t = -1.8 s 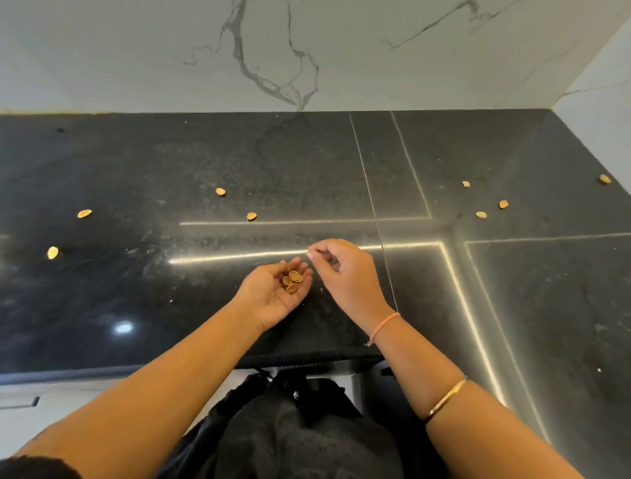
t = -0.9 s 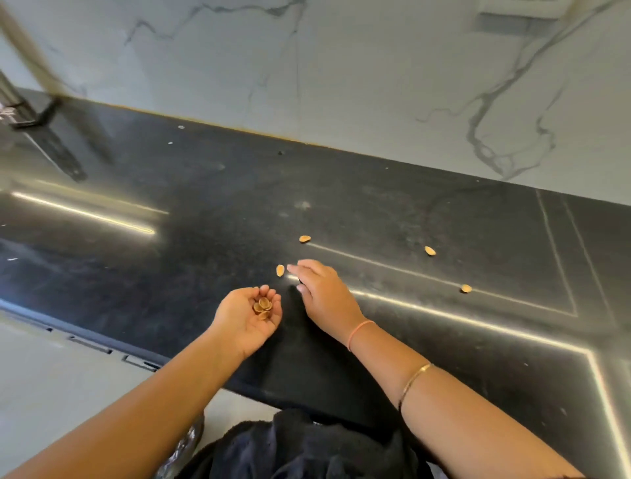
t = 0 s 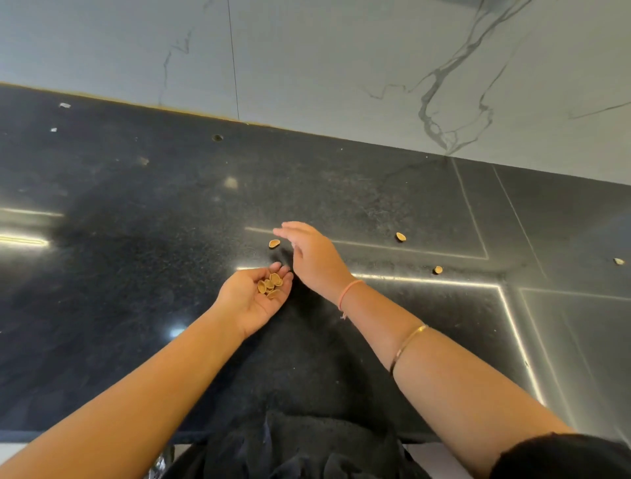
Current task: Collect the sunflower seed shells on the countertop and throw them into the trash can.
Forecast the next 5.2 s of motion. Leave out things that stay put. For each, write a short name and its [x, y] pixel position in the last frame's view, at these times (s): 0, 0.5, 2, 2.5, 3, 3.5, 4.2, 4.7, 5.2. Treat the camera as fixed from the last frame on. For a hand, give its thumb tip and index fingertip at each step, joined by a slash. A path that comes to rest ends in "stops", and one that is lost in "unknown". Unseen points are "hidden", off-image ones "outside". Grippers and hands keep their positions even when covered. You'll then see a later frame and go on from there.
handful of seed shells: [270, 284] [288, 288] [403, 288] [383, 280] [410, 287] [512, 295] [615, 308] [609, 305] [590, 280]
tan seed shell: [274, 243] [318, 262] hidden hidden hidden hidden hidden hidden hidden
tan seed shell: [438, 270] [438, 270] [417, 277] hidden hidden hidden hidden hidden hidden
left hand: [269, 268]/[285, 264] [288, 272]/[305, 271] [402, 271]/[420, 272] [376, 264]/[396, 264] [406, 269]/[431, 274] [514, 279]/[536, 285] [621, 287]/outside [613, 288]/outside [597, 268]/[601, 274]
right hand: [300, 244]/[278, 228] [324, 263]/[317, 257] [429, 284]/[418, 272] [413, 257]/[399, 255] [436, 276]/[431, 269] [558, 304]/[548, 300] outside outside [629, 275]/[620, 258]

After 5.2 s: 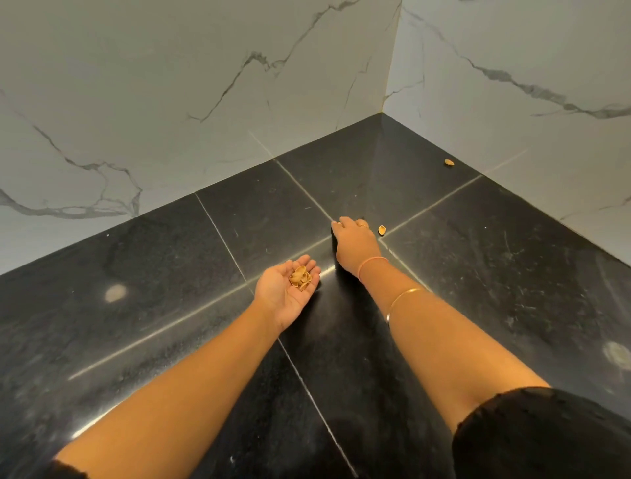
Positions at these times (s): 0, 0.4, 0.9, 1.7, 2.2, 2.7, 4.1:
handful of seed shells: [301, 278] [320, 265] [333, 251] [351, 222] [353, 223] [344, 254] outside
left hand: [294, 265]/[311, 260] [313, 249]/[334, 247] [332, 240]/[345, 237] [355, 207]/[364, 210] [356, 207]/[366, 210] [346, 236]/[356, 237] unknown
right hand: [347, 237]/[338, 222] [332, 242]/[324, 234] [386, 230]/[375, 227] [425, 188]/[422, 165] [446, 174]/[445, 166] [389, 278]/[384, 266] outside

